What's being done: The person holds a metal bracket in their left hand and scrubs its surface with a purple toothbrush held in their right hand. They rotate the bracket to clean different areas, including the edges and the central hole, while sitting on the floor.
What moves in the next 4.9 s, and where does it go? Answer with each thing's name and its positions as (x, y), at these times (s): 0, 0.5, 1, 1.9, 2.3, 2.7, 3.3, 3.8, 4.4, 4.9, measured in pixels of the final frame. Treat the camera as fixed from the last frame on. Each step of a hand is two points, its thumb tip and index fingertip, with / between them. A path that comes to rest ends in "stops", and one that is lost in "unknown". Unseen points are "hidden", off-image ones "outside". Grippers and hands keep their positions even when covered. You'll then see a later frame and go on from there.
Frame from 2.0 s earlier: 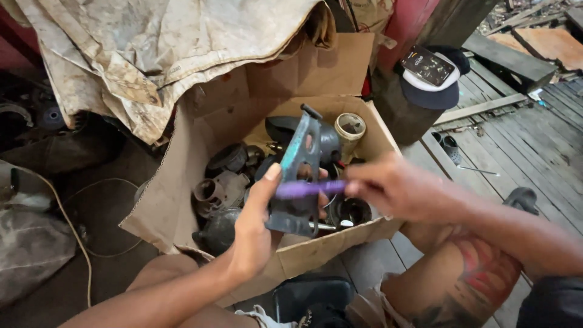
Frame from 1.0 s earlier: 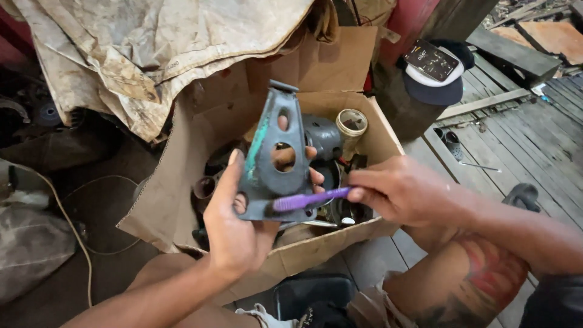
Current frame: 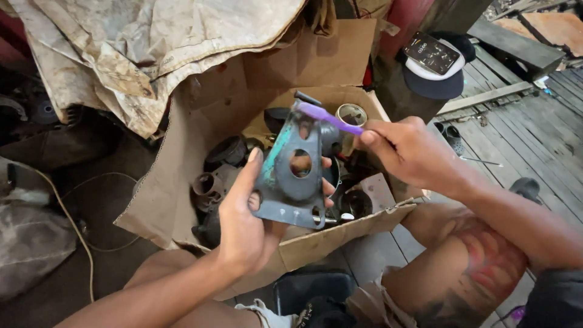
gray triangular metal bracket: (294, 170) (295, 168) (295, 170) (282, 166) (301, 180) (305, 190) (299, 190) (305, 191) (305, 192) (292, 187)
purple toothbrush: (343, 125) (339, 150) (332, 165) (345, 149) (336, 164) (343, 139) (332, 155) (338, 154) (338, 160) (350, 145)
left hand: (254, 150)/(313, 146) (255, 150)/(313, 144) (258, 152)/(311, 150) (236, 145)/(301, 137) (262, 156)/(322, 159) (269, 165)/(327, 167) (269, 167)/(311, 164) (272, 168)/(323, 165) (270, 167)/(325, 166) (253, 165)/(314, 162)
right hand: (367, 136)/(365, 147) (358, 157)/(362, 171) (356, 171)/(357, 184) (366, 154)/(364, 169) (361, 171)/(373, 184) (367, 148)/(369, 157) (357, 166)/(358, 172) (360, 163)/(363, 169) (362, 168)/(368, 178) (368, 154)/(363, 163)

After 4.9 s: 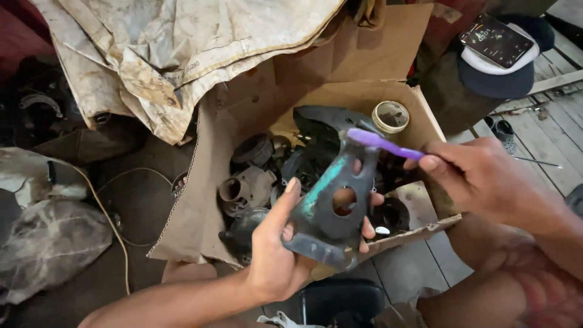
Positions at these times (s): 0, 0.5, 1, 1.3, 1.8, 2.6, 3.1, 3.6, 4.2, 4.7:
gray triangular metal bracket: (336, 205) (332, 198) (311, 188) (319, 192) (328, 200) (326, 199) (327, 199) (329, 197) (326, 197) (323, 206)
purple toothbrush: (402, 151) (412, 140) (418, 134) (413, 144) (405, 170) (405, 187) (409, 196) (417, 173) (411, 209) (409, 205)
left hand: (293, 178)/(363, 176) (292, 173)/(357, 167) (265, 170)/(334, 147) (277, 171)/(345, 159) (286, 177)/(352, 160) (279, 167)/(347, 188) (286, 177)/(353, 165) (285, 181)/(331, 176) (273, 188)/(298, 182) (264, 186)/(338, 170)
right hand: (424, 164)/(415, 172) (434, 150)/(438, 160) (443, 148)/(451, 153) (435, 156)/(424, 161) (425, 180)/(411, 187) (430, 193)/(416, 202) (426, 203)/(433, 212) (439, 184)/(454, 195) (436, 211)/(430, 215) (432, 205)/(416, 201)

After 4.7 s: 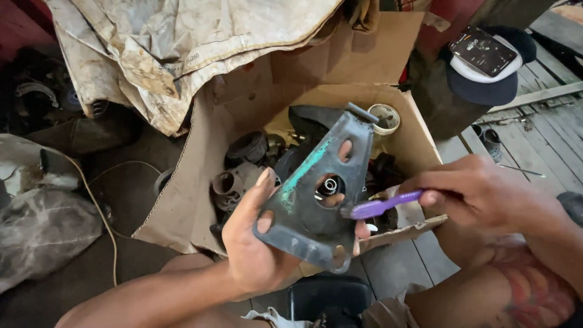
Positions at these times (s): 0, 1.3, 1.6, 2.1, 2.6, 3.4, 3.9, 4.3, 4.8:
purple toothbrush: (401, 200) (399, 192) (408, 172) (406, 182) (404, 191) (411, 180) (404, 188) (416, 152) (418, 142)
left hand: (266, 173)/(335, 161) (274, 171)/(335, 163) (270, 169)/(346, 162) (274, 172)/(348, 161) (277, 180)/(310, 167) (281, 171)/(355, 163) (275, 173)/(350, 156) (276, 173)/(349, 155) (274, 174)/(348, 169)
right hand: (422, 200)/(408, 196) (419, 196)/(417, 201) (427, 176)/(436, 187) (426, 187)/(441, 199) (425, 193)/(410, 197) (430, 186)/(435, 195) (424, 194)/(413, 196) (439, 160)/(438, 168) (435, 148)/(434, 158)

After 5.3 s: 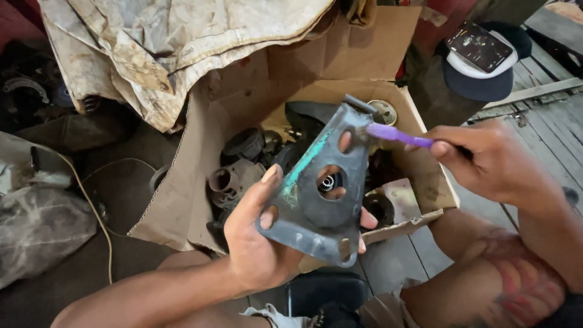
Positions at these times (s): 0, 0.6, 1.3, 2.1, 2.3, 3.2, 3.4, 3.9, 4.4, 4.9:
purple toothbrush: (416, 141) (407, 181) (415, 148) (415, 146) (414, 154) (410, 167) (415, 148) (420, 143) (417, 149) (409, 169)
left hand: (273, 169)/(348, 160) (277, 172)/(347, 158) (277, 172)/(349, 161) (277, 169)/(350, 166) (280, 172)/(350, 159) (281, 170)/(348, 158) (284, 172)/(349, 153) (286, 174)/(354, 164) stops
right hand: (434, 147)/(434, 154) (426, 187)/(436, 197) (432, 160)/(426, 166) (431, 155)/(438, 168) (432, 161)/(430, 169) (427, 174)/(425, 178) (437, 156)/(437, 168) (441, 150)/(438, 155) (434, 152)/(426, 154) (426, 174)/(440, 184)

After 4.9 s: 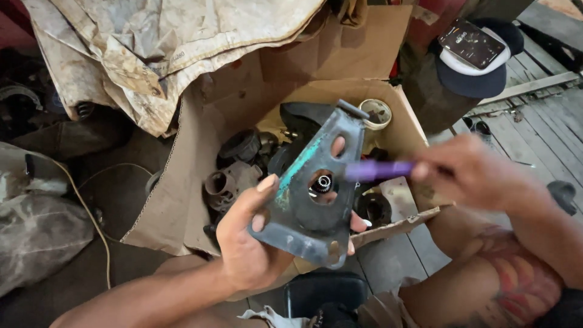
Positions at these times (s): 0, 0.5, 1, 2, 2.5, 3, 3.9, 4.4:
gray triangular metal bracket: (315, 191) (311, 187) (309, 190) (310, 189) (328, 200) (288, 178) (330, 197) (327, 189)
purple toothbrush: (397, 169) (399, 180) (389, 188) (400, 159) (398, 136) (425, 124) (375, 163) (377, 156)
left hand: (272, 182)/(337, 162) (259, 179)/(251, 220) (265, 180)/(335, 166) (267, 181)/(327, 162) (299, 199)/(349, 197) (231, 175)/(309, 141) (332, 209)/(350, 197) (321, 195)/(343, 186)
right hand: (415, 174)/(429, 184) (416, 184)/(428, 199) (413, 189)/(401, 190) (418, 169)/(432, 183) (418, 150)/(404, 153) (443, 138)/(432, 149) (412, 182)/(399, 184) (407, 170)/(403, 175)

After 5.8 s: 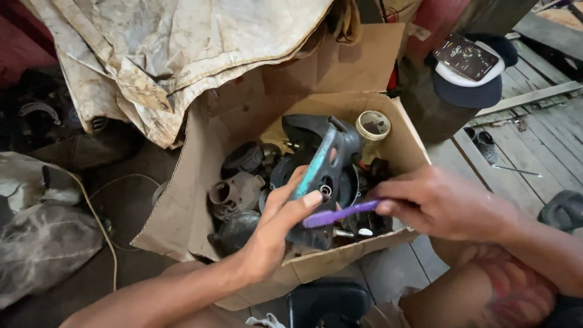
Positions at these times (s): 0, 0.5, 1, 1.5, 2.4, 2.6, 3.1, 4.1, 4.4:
gray triangular metal bracket: (323, 187) (319, 187) (316, 188) (316, 186) (312, 194) (315, 194) (314, 192) (305, 189) (310, 175)
purple toothbrush: (358, 209) (350, 211) (353, 193) (353, 192) (357, 170) (363, 142) (371, 139) (376, 146) (401, 128)
left hand: (312, 199)/(335, 184) (304, 187)/(337, 162) (288, 172)/(331, 161) (286, 176)/(329, 154) (281, 170)/(326, 172) (281, 169)/(330, 170) (278, 174)/(332, 167) (272, 171)/(323, 170) (278, 161)/(325, 157)
right hand: (384, 209)/(378, 209) (376, 213)/(381, 212) (374, 198)/(380, 206) (374, 194)/(384, 206) (388, 184)/(384, 189) (389, 154)/(388, 162) (392, 149)/(391, 160) (400, 158)/(405, 162) (428, 139)/(431, 148)

